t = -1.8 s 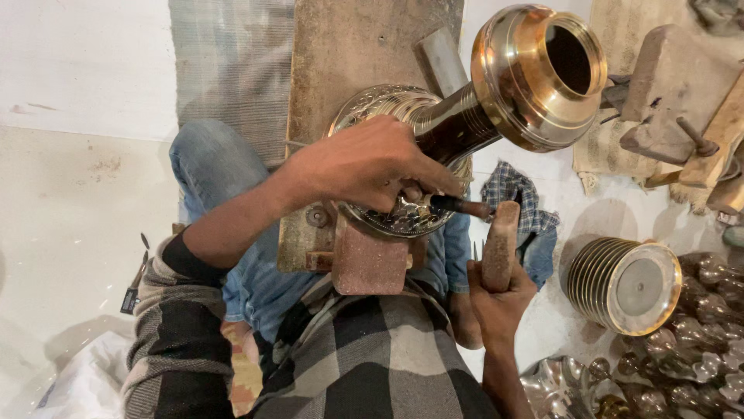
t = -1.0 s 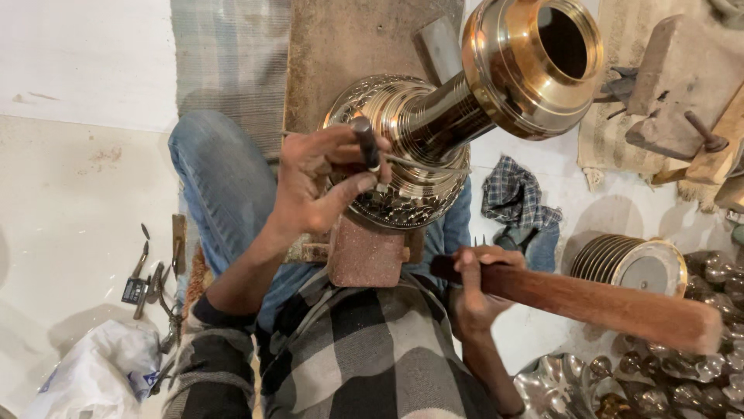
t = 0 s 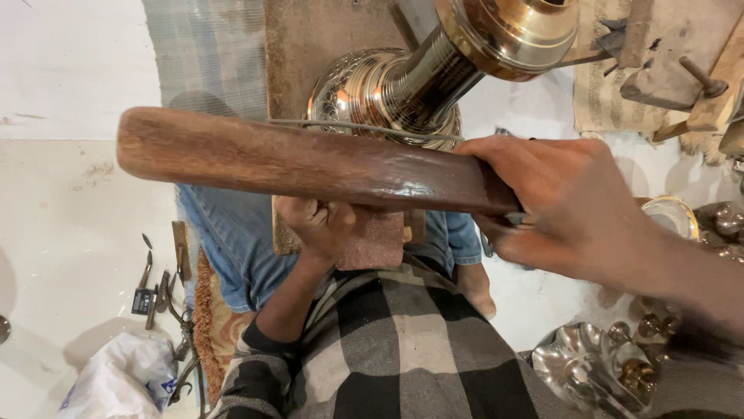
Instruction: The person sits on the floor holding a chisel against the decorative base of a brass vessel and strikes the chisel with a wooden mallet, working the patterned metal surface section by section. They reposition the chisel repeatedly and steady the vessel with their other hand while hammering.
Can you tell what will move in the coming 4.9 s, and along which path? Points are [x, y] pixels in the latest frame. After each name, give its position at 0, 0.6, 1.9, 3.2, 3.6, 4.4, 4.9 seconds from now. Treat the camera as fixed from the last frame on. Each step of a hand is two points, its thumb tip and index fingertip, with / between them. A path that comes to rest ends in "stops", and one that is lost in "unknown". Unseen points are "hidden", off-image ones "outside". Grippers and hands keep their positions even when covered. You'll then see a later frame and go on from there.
wooden mallet stick: [320, 163] [338, 170] [336, 153] [359, 97] [350, 127] [341, 87] [355, 122]
left hand: [341, 189]/[337, 180] [334, 177]/[338, 165] [347, 163]/[362, 158] [361, 148]/[383, 137] [349, 157]/[368, 143] [359, 159]/[373, 150] [353, 154]/[379, 145]
right hand: [493, 216]/[462, 151] [504, 205]/[494, 152] [489, 173]/[488, 144] [480, 199]/[472, 156] [508, 183]/[507, 146] [484, 189]/[487, 156] [485, 189]/[486, 147]

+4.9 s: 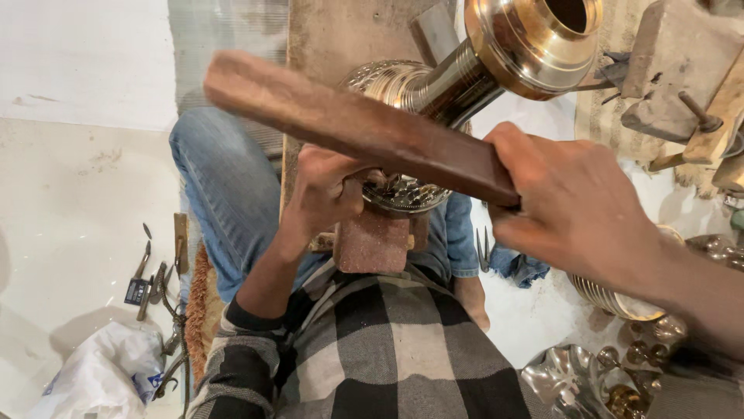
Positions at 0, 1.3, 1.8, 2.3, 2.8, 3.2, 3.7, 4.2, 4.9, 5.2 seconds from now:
wooden mallet stick: [366, 129] [375, 114] [372, 120] [392, 112] [439, 119] [470, 92] [370, 117] [387, 112] [377, 92] [394, 114]
left hand: [361, 160]/[387, 153] [358, 161]/[391, 145] [356, 163]/[396, 146] [356, 173]/[395, 157] [363, 153]/[380, 123] [360, 153]/[375, 126] [362, 154]/[386, 134] [358, 148]/[363, 123] [367, 147]/[369, 119] [365, 151]/[377, 127]
right hand: [488, 203]/[492, 163] [498, 201]/[493, 156] [490, 203]/[499, 163] [500, 211]/[505, 168] [449, 245]/[464, 210] [491, 211]/[500, 158] [497, 201]/[510, 161] [501, 211]/[493, 163] [528, 212]/[537, 168] [529, 206]/[528, 158]

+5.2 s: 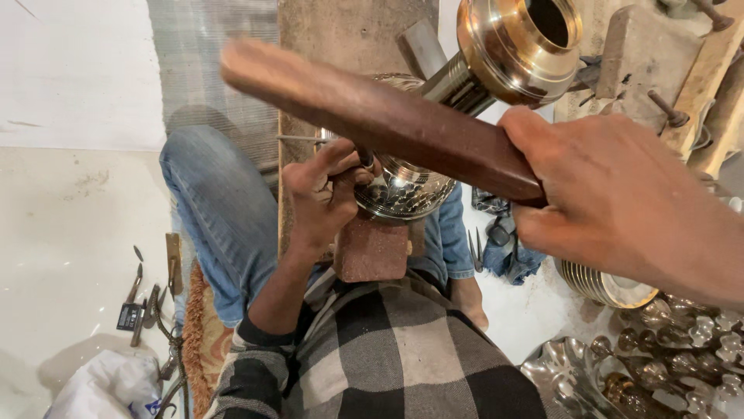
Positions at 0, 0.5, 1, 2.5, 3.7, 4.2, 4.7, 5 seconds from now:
wooden mallet stick: [384, 123] [378, 79] [366, 132] [359, 90] [342, 89] [320, 127] [349, 145] [329, 115]
left hand: [356, 160]/[367, 137] [355, 159]/[366, 132] [355, 164]/[370, 138] [351, 163]/[369, 139] [350, 157]/[361, 140] [354, 152]/[376, 162] [351, 152]/[365, 161] [352, 148]/[373, 137]
right hand: [519, 205]/[515, 160] [502, 209]/[506, 167] [503, 199]/[502, 166] [495, 210]/[491, 166] [473, 201]/[471, 163] [490, 192]/[479, 163] [474, 199]/[465, 148] [480, 201]/[465, 157]

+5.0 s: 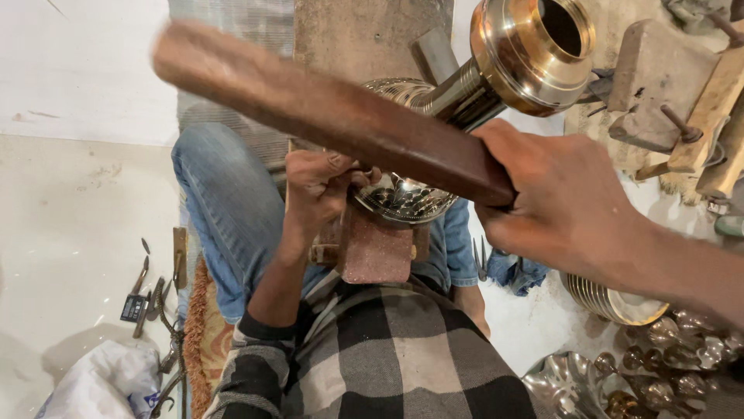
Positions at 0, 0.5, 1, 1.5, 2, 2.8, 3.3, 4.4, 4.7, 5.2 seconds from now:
wooden mallet stick: [339, 116] [348, 117] [343, 139] [379, 92] [399, 112] [404, 91] [366, 111] [396, 134] [409, 120] [478, 282]
dark metal chisel: hidden hidden hidden [386, 167] [346, 128] [373, 153] hidden hidden [364, 146] [284, 124]
left hand: [361, 151]/[382, 140] [359, 157]/[377, 153] [353, 158]/[380, 164] [364, 172]/[384, 150] [349, 151]/[360, 114] [361, 156]/[380, 133] [369, 160]/[388, 139] [373, 148]/[389, 128] [367, 143]/[378, 122] [303, 144]/[295, 114]
right hand: [487, 208]/[473, 164] [492, 208]/[488, 165] [504, 212]/[495, 168] [493, 225]/[490, 181] [454, 223]/[465, 189] [528, 213]/[523, 175] [513, 206]/[508, 174] [529, 205]/[524, 167] [527, 213]/[531, 175] [424, 271]/[434, 261]

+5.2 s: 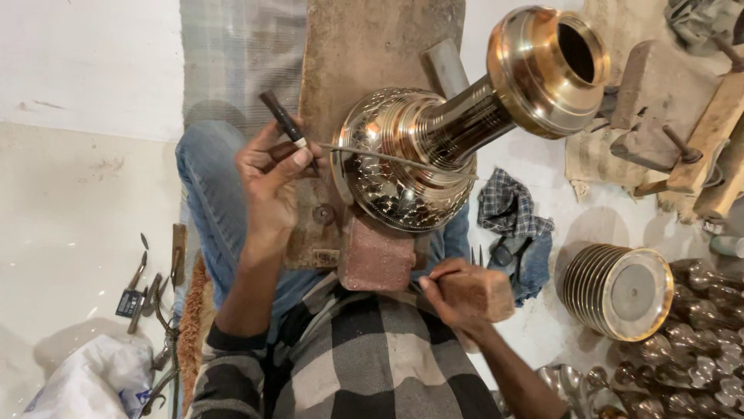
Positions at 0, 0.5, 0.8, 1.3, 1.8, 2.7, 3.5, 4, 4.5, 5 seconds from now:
wooden mallet stick: [474, 291] [467, 232] [467, 224] [440, 232] [435, 222] [507, 215] [531, 218] [498, 222] [481, 222] [526, 228]
dark metal chisel: [289, 127] [245, 142] [297, 136] [415, 154] [413, 175] [424, 175] [429, 178] stops
left hand: [307, 147]/[301, 117] [253, 150]/[261, 134] [305, 150]/[316, 129] [383, 153]/[423, 139] [365, 164]/[420, 161] [369, 172]/[427, 161] [382, 178]/[445, 171] [385, 176]/[443, 164] [375, 177]/[434, 161] [375, 179]/[440, 172]
right hand: [421, 278]/[432, 268] [405, 255]/[413, 232] [404, 241]/[412, 230] [414, 267]/[422, 254] [426, 268]/[439, 235] [488, 266]/[518, 225] [496, 259]/[518, 223] [490, 265]/[513, 229] [483, 260]/[509, 228] [482, 265]/[510, 231]

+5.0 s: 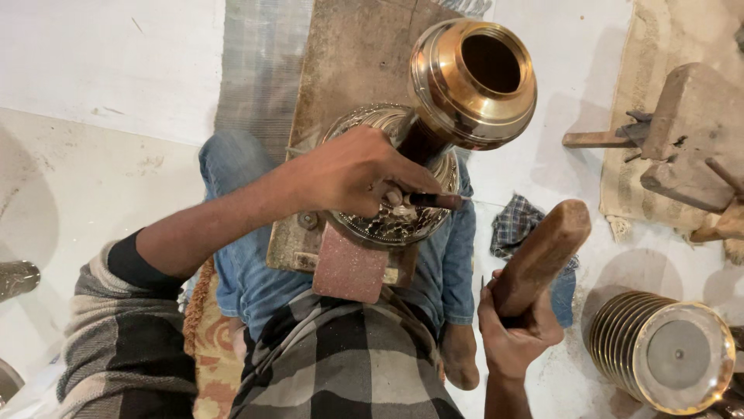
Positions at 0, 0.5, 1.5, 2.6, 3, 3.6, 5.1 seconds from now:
wooden mallet stick: [541, 261] [498, 265] [518, 277] [523, 283] [530, 285] [492, 274] [480, 191]
left hand: [376, 193]/[439, 190] [376, 192]/[438, 190] [381, 190]/[436, 194] [391, 191]/[443, 202] [399, 194]/[446, 200] [384, 190]/[437, 198] outside
right hand: [489, 295]/[522, 261] [487, 300]/[511, 272] [491, 300]/[520, 275] [496, 305]/[522, 281] [498, 300]/[523, 282] [492, 304]/[514, 287] [441, 217]/[452, 200]

